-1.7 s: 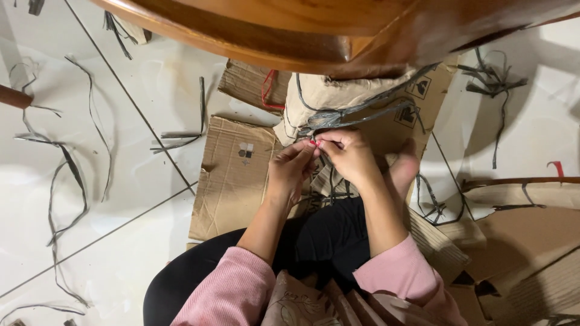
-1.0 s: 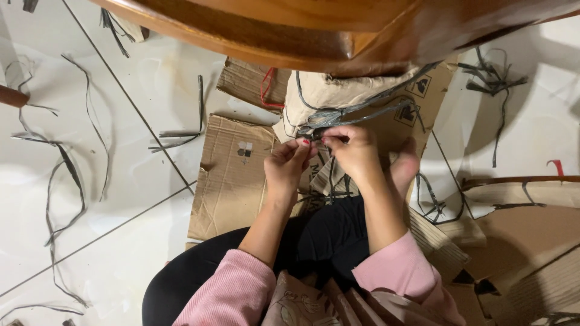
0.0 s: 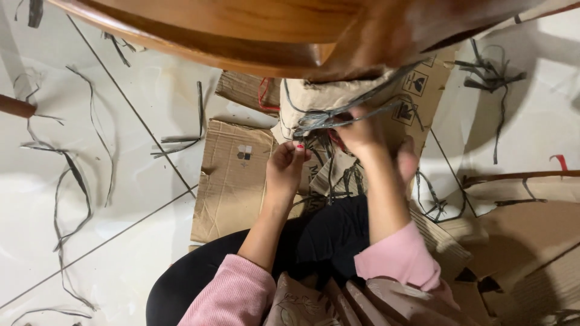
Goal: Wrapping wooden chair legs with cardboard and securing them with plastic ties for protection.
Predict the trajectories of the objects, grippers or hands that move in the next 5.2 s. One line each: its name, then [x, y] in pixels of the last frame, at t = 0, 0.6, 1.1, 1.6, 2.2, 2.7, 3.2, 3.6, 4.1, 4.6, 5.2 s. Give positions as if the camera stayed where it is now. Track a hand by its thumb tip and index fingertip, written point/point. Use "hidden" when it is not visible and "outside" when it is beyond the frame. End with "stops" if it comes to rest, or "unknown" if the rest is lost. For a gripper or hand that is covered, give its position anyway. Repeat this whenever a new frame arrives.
bundle of corrugated cardboard strips: hidden hidden hidden hidden outside outside outside outside [576, 324] [531, 281] outside
left hand: [302, 145]/[304, 145] [325, 183]/[334, 168] [340, 179]/[351, 166] [338, 192]/[338, 186] [327, 214]/[328, 192] [340, 219]/[346, 199] [396, 253]/[406, 245] [442, 312]/[452, 306] [447, 322]/[455, 322] [447, 321]/[456, 322] [434, 311]/[442, 307]
right hand: [334, 124]/[338, 116] [354, 154]/[353, 155] [354, 149]/[351, 146] [346, 153]/[354, 127] [405, 270]/[399, 267] [463, 315]/[477, 314] [463, 307]/[478, 302] outside outside [462, 288]/[533, 305] outside

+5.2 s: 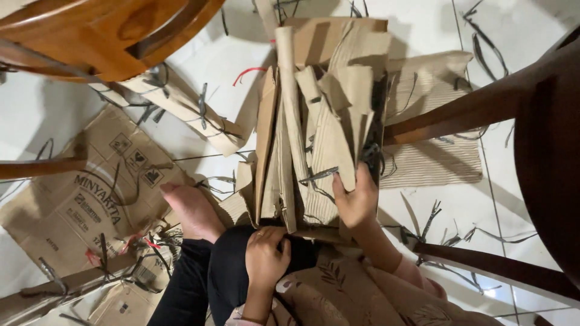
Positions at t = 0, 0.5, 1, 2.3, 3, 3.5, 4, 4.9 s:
round wooden table: [54, 290] [54, 290] [54, 290] [54, 290] outside outside outside outside
bundle of corrugated cardboard strips: [335, 131] [332, 119] [213, 152] [134, 182] [155, 188] stops
left hand: [284, 241]/[285, 231] [273, 253]/[284, 240] [168, 275]/[170, 262] [90, 307]/[85, 301] [87, 287]/outside [71, 293]/outside [37, 321]/outside [160, 264]/[134, 257]
right hand: [337, 176]/[351, 161] [328, 187]/[340, 174] [221, 212]/[228, 188] [136, 268]/[109, 237] [93, 298]/[100, 270] [105, 307]/[104, 284] [108, 313]/[104, 294] [130, 223]/[116, 203]

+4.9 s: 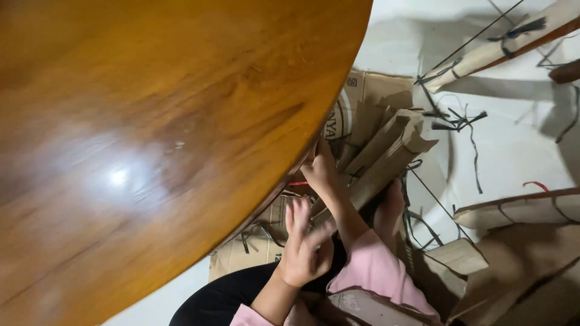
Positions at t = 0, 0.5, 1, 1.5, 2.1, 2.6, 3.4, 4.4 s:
round wooden table: [159, 136] [198, 123] [196, 89] [145, 99] [105, 153] [89, 169] outside outside
corrugated cardboard sheet: hidden hidden hidden hidden hidden hidden [355, 173] [370, 215]
left hand: [324, 236]/[330, 221] [272, 246]/[212, 290] [217, 277]/[146, 284] [125, 293]/outside [81, 278]/outside [208, 245]/[168, 209] [293, 227]/[279, 202] [300, 323]/[294, 267]
right hand: [301, 159]/[311, 135] [294, 181]/[304, 159] [304, 204]/[319, 190] [258, 210]/[269, 199] [232, 227]/[236, 221] [288, 200]/[291, 183] [329, 213]/[331, 202] [345, 183]/[341, 169]

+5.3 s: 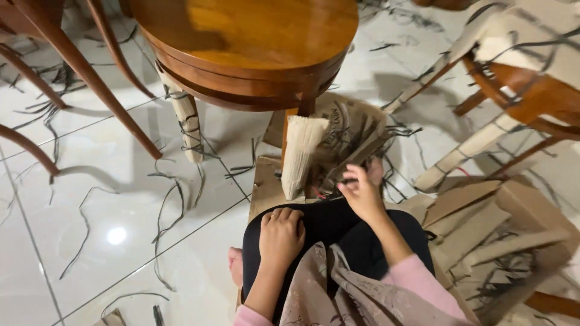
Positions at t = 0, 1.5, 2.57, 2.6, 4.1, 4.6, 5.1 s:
corrugated cardboard sheet: [301, 154] [301, 154] [301, 154] [301, 154] [283, 264] [322, 205] [314, 193]
red plastic string: [317, 193] [338, 221] hidden hidden [287, 231] hidden hidden
left hand: [300, 222]/[300, 216] [275, 200]/[272, 193] [322, 224]/[327, 225] [323, 225]/[328, 227] [256, 185]/[270, 196] [321, 224]/[322, 200] [294, 188]/[287, 181]
right hand: [340, 187]/[349, 167] [354, 223]/[350, 218] [333, 227]/[335, 222] [331, 226]/[334, 220] [300, 240]/[287, 237] [328, 214]/[320, 210] [343, 191]/[346, 189]

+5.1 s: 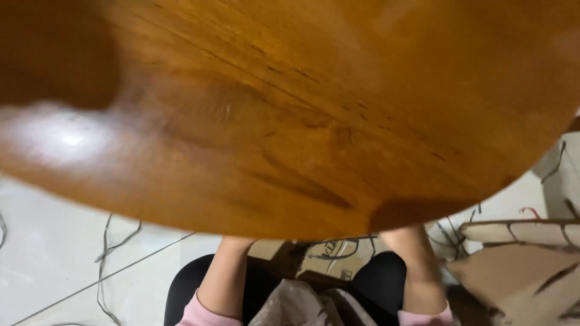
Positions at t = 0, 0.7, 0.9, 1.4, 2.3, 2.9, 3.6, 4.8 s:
corrugated cardboard sheet: [337, 270] [325, 246] [322, 240] [341, 250] [305, 225] [301, 216] [332, 223] hidden
red plastic string: hidden [377, 262] [380, 259] [383, 278] [344, 259] [328, 231] [318, 268] [363, 230]
left hand: [305, 220]/[295, 209] [320, 226]/[308, 218] [329, 236]/[317, 230] [327, 239]/[322, 238] [301, 217]/[292, 215] [288, 191]/[287, 191] [307, 248]/[314, 251] [347, 242]/[343, 233]
right hand: [363, 201]/[369, 198] [371, 232]/[371, 213] [379, 227]/[376, 226] [383, 219]/[380, 214] [359, 209]/[354, 196] [301, 210]/[319, 192] [307, 205]/[329, 194] [332, 267]/[319, 257]

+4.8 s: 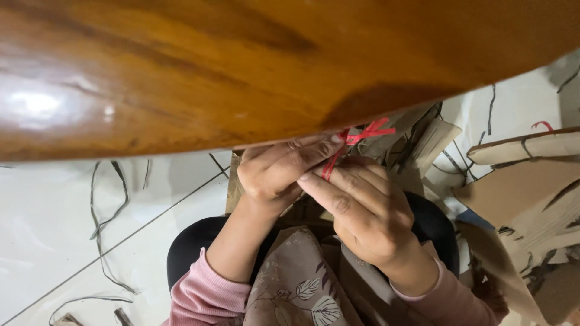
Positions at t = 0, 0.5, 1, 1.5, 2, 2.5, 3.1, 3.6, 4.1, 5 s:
corrugated cardboard sheet: hidden [327, 136] [296, 157] [261, 153] [255, 164] [269, 149] [249, 140] [258, 144] [256, 154] [294, 136]
red plastic string: [353, 139] [341, 150] [299, 178] [248, 189] [245, 174] [243, 164] [240, 160] [247, 163] [257, 187] [240, 159]
left hand: [338, 155]/[332, 145] [329, 153]/[333, 146] [283, 191]/[289, 183] [253, 178]/[262, 176] [224, 171]/[221, 163] [267, 168]/[219, 171] [252, 183]/[258, 157] [261, 186]/[257, 174] [247, 227]/[263, 204] [233, 171]/[252, 162]
right hand: [325, 186]/[308, 173] [318, 141]/[329, 125] [287, 162]/[295, 161] [268, 177]/[288, 170] [273, 161]/[262, 172] [254, 166]/[255, 167] [249, 166]/[257, 167] [265, 165]/[272, 164] [278, 203]/[297, 193] [346, 105]/[348, 99]

